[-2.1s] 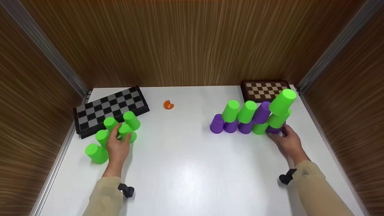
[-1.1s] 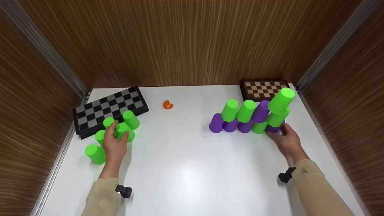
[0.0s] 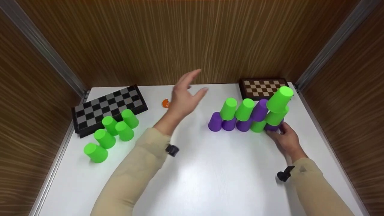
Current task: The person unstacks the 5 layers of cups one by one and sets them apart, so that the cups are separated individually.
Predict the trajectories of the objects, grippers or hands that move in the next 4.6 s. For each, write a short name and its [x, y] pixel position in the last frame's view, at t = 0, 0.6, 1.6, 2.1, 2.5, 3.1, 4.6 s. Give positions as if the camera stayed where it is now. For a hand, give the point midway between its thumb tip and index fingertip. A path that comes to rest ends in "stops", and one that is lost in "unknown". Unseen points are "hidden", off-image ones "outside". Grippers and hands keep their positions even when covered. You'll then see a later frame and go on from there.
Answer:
green plastic cup: [280, 99] [280, 99] [284, 96] [252, 91] [200, 95] [144, 120] [117, 146]
left hand: [207, 77] [276, 82] [291, 91] [259, 85] [206, 88] [147, 113] [119, 140]

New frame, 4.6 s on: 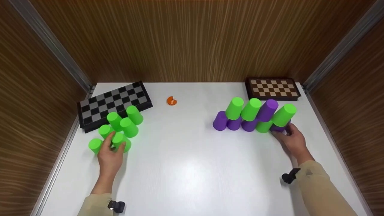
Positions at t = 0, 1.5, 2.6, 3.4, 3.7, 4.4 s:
green plastic cup: [235, 109] [235, 109] [235, 107] [210, 99] [184, 101] [157, 112]
left hand: [123, 136] [221, 94] [243, 101] [216, 92] [189, 93] [160, 104]

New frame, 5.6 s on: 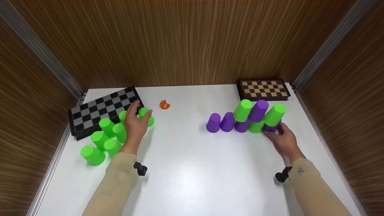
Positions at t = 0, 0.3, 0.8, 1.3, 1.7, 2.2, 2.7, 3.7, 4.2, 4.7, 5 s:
green plastic cup: [242, 110] [242, 110] [242, 110] [242, 110] [244, 110] [225, 104] [170, 118] [142, 130] stops
left hand: [149, 104] [162, 97] [219, 92] [248, 101] [251, 103] [231, 97] [174, 110] [144, 123] [143, 123] [144, 115] [179, 97]

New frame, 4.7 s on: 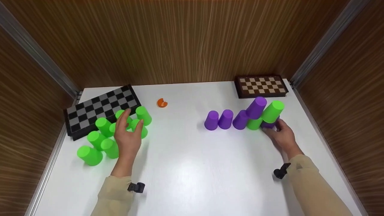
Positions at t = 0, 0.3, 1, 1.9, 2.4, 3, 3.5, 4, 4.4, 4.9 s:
purple plastic cup: [256, 108] [256, 108] [256, 108] [242, 102] [180, 112] [138, 141] [133, 143] stops
left hand: [141, 114] [176, 95] [264, 92] [249, 95] [183, 105] [139, 134] [134, 137] [134, 137] [133, 138] [145, 116]

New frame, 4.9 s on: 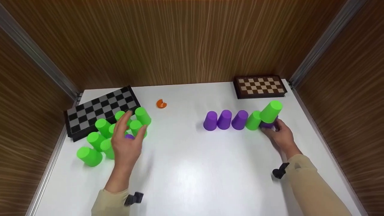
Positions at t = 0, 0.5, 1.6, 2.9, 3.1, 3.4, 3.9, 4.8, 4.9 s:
green plastic cup: [271, 112] [271, 112] [274, 110] [215, 92] [194, 101] [166, 112] [161, 117] stops
left hand: [143, 118] [215, 82] [281, 100] [219, 85] unknown

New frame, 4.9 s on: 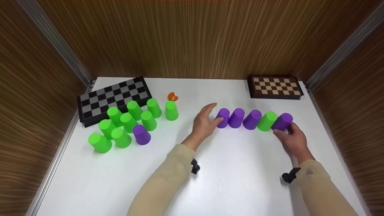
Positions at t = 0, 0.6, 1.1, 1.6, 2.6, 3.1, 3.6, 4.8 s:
purple plastic cup: [222, 118] [216, 122] [174, 127] [166, 124] stops
purple plastic cup: [236, 118] [236, 118] [236, 118] [236, 118] [236, 118] [238, 117] [235, 119] [176, 142]
left hand: [221, 109] [221, 115] [179, 119] [170, 116] [219, 103] [244, 110] [242, 115] [182, 135]

